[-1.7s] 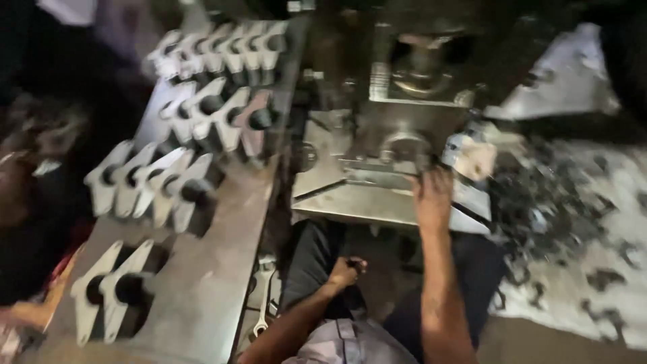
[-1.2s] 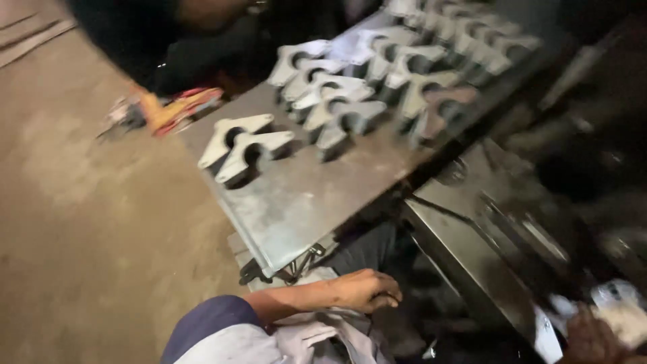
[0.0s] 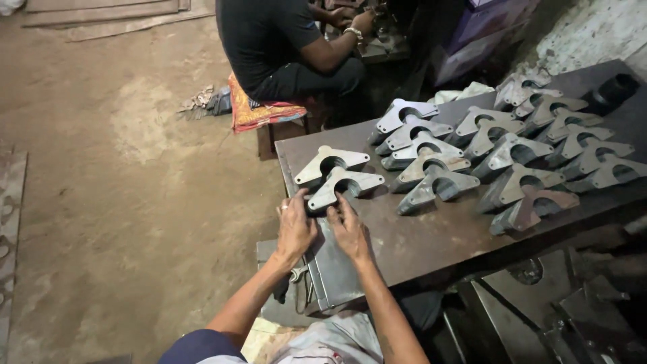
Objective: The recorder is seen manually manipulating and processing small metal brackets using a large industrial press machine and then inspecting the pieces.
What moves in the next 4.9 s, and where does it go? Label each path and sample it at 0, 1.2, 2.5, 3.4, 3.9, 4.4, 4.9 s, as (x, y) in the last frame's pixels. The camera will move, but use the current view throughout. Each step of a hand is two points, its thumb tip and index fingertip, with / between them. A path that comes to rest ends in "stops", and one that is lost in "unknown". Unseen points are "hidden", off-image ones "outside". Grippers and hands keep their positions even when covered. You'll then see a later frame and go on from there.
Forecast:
stack of flat metal brackets: (340, 188) (366, 247) (497, 283) (508, 282) (507, 277) (501, 279) (501, 279)
left hand: (309, 219)/(304, 189) (375, 231)/(359, 213) (498, 268)/(493, 263) (519, 270)/(515, 255) (511, 267)/(505, 254) (516, 256)/(511, 253) (522, 256)/(519, 257)
right hand: (330, 208)/(336, 192) (377, 273)/(352, 283) (472, 300)/(468, 295) (461, 325)/(450, 311) (462, 346)/(452, 326) (474, 344)/(468, 331) (470, 345)/(463, 334)

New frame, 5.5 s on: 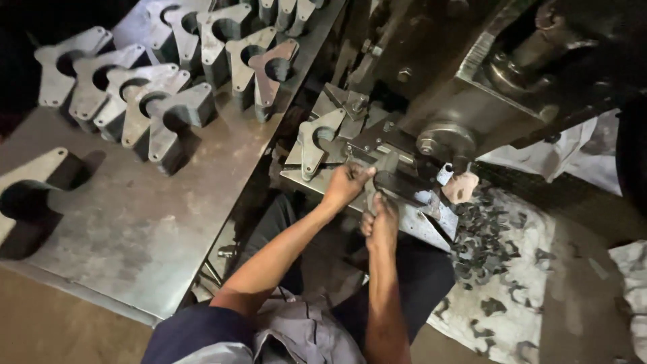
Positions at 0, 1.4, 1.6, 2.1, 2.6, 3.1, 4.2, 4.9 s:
grey metal bracket: (376, 180) (370, 165) (371, 165) (385, 174) (382, 188) (422, 184) (443, 202) hidden
grey metal bracket: (310, 139) (310, 139) (310, 139) (310, 139) (310, 139) (310, 139) (347, 169) (376, 168)
left hand: (374, 171)/(364, 178) (357, 228)/(356, 223) (353, 216)/(353, 212) (369, 190)/(378, 165) (379, 185)/(383, 182) (359, 204)/(364, 203) (348, 168)/(337, 177) (373, 159)/(358, 168)
right hand: (380, 193)/(373, 200) (373, 178)/(366, 187) (373, 177)/(365, 187) (430, 191)/(393, 188) (399, 199)/(396, 197) (408, 202)/(405, 193) (438, 205)/(443, 192) (377, 181)/(372, 193)

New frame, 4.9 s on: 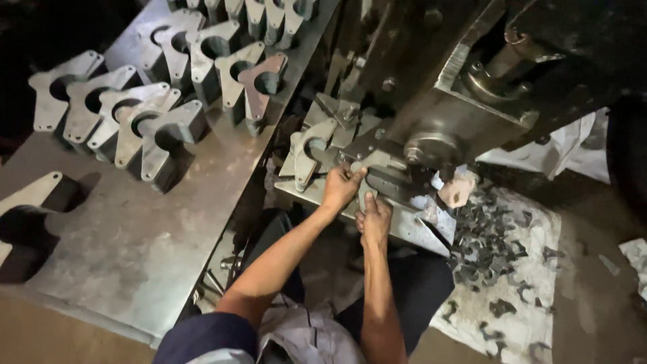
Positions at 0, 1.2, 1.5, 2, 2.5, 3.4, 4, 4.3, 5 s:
grey metal bracket: (368, 178) (403, 185) (418, 188) (411, 189) (429, 201) hidden hidden hidden hidden
grey metal bracket: (303, 149) (303, 149) (303, 149) (311, 148) (331, 181) (361, 183) (386, 177) (369, 194) (418, 192)
left hand: (364, 169)/(350, 180) (368, 214)/(371, 216) (355, 207)/(358, 204) (305, 146)/(283, 142) (325, 175)/(318, 169) (352, 193)/(343, 198) (372, 188)/(374, 178) (365, 187)/(373, 184) (344, 204)/(342, 199)
right hand: (369, 192)/(366, 203) (395, 205)/(388, 199) (401, 204)/(397, 201) (397, 200)/(396, 193) (425, 209)/(425, 200) (370, 192)/(361, 199) (408, 207)/(395, 193) (381, 221)/(375, 219) (396, 207)/(391, 202)

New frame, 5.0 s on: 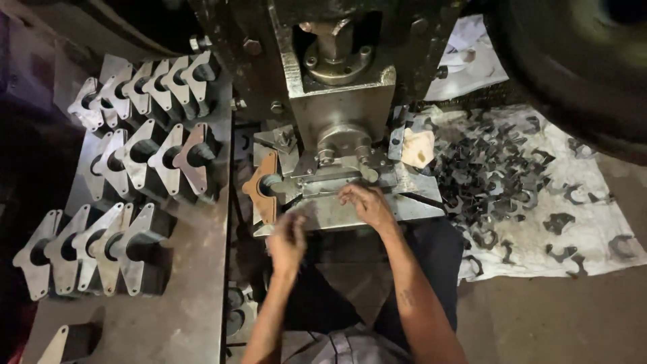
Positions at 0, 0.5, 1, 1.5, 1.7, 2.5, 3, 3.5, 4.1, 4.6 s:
rusty orange metal bracket: (257, 187) (258, 186) (309, 198) (315, 186) (313, 185) (320, 178) (322, 211) (350, 174) (352, 174) (364, 172)
left hand: (300, 219)/(298, 215) (250, 189)/(240, 201) (300, 199)/(300, 210) (301, 181)/(299, 195) (297, 183)/(297, 197) (308, 196)/(305, 184) (299, 201)/(302, 205) (328, 222)/(336, 216) (258, 211)/(258, 204) (237, 185)/(231, 198)
right hand: (349, 194)/(341, 192) (355, 183)/(360, 172) (406, 164)/(378, 167) (319, 199)/(318, 210) (318, 198)/(321, 212) (341, 190)/(333, 191) (347, 207)/(345, 196) (346, 200)/(336, 195) (343, 196)/(335, 194) (358, 178)/(359, 172)

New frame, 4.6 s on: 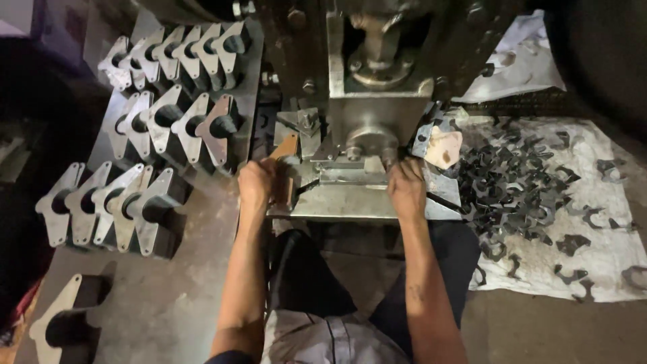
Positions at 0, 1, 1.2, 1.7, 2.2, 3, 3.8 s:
rusty orange metal bracket: (277, 164) (341, 168) (338, 170) (338, 171) (353, 162) (377, 166) (382, 160)
left hand: (267, 161)/(258, 174) (336, 164)/(330, 177) (332, 168)/(330, 181) (330, 223)/(327, 217) (346, 179)/(343, 164) (356, 228)/(362, 219) (363, 249)/(367, 248)
right hand: (393, 173)/(395, 166) (352, 182)/(345, 189) (351, 184)/(343, 191) (350, 183)/(343, 190) (378, 181)/(366, 185) (370, 193)/(359, 190) (367, 180)/(365, 180)

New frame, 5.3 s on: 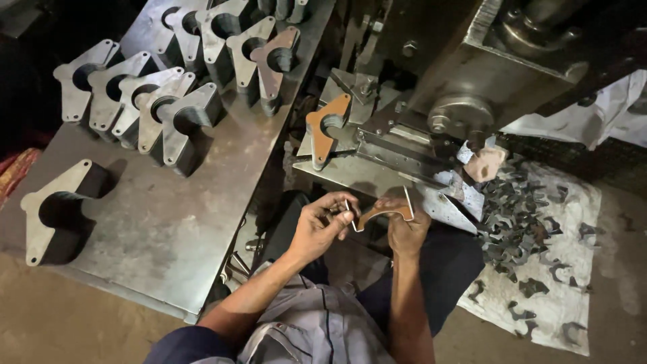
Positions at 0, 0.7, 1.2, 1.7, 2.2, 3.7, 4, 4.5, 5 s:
rusty orange metal bracket: (382, 210) (376, 207) (346, 205) (334, 192) (314, 170) hidden (293, 128) (243, 140) (202, 165)
black cylindrical pipe fitting: hidden hidden hidden hidden hidden outside outside (329, 128) (280, 170)
left hand: (351, 212)/(356, 201) (342, 211)/(349, 206) (321, 208)/(323, 208) (313, 206)/(320, 195) (296, 182)/(301, 186) unknown
right hand: (392, 212)/(389, 206) (377, 206)/(379, 197) (333, 250)/(377, 177) (311, 222)/(361, 173) (294, 191)/(340, 150) outside outside (336, 140)/(319, 133) (293, 188)/(279, 189)

